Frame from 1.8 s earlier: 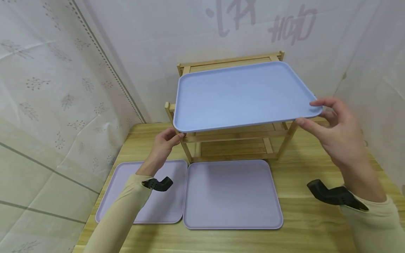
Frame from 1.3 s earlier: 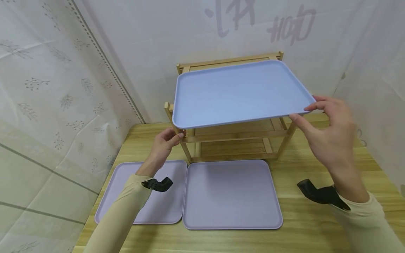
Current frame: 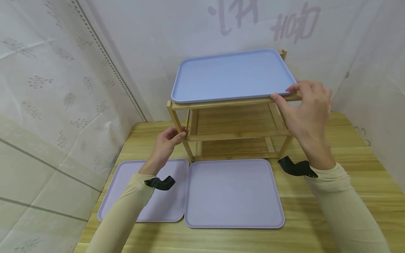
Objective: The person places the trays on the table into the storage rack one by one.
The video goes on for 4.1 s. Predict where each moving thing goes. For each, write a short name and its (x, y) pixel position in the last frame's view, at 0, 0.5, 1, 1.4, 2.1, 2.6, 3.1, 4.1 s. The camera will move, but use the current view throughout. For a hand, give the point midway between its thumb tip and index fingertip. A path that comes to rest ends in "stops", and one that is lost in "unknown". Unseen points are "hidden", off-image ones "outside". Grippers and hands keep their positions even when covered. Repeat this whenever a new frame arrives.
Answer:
right hand: (276, 94) (277, 94) (277, 93) (284, 91) (314, 96) (295, 142) (274, 187) (272, 190)

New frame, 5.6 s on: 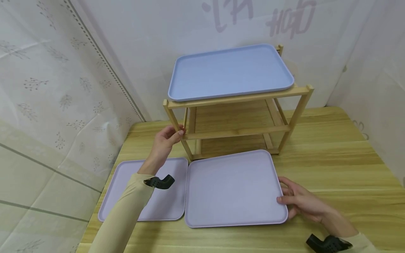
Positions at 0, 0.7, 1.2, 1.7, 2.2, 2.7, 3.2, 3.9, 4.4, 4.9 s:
lilac tray: (234, 189) (235, 187) (242, 185) (247, 181) (251, 176) (250, 171) (247, 162) (242, 149) (241, 141) (239, 134)
right hand: (270, 189) (278, 189) (289, 187) unknown

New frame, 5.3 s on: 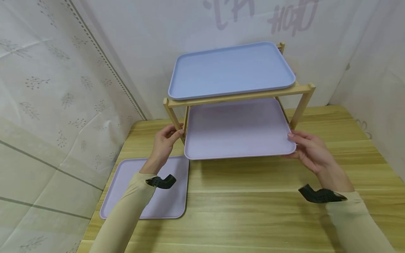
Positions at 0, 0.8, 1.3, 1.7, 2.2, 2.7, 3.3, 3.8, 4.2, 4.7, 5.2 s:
lilac tray: (238, 127) (237, 127) (237, 126) (236, 123) (236, 119) (235, 115) stops
right hand: (284, 135) (274, 151) (269, 156) (267, 150) (264, 141) (263, 134) (261, 129) (260, 126) (259, 126) (260, 126) (281, 121)

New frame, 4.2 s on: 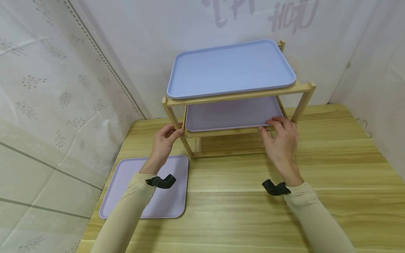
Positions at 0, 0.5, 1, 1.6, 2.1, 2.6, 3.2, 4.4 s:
left hand: (177, 128) (177, 127) (177, 127) (177, 127) (170, 135) (122, 169) (103, 193) (97, 197)
right hand: (259, 125) (260, 125) (282, 121) (291, 115) (288, 118) stops

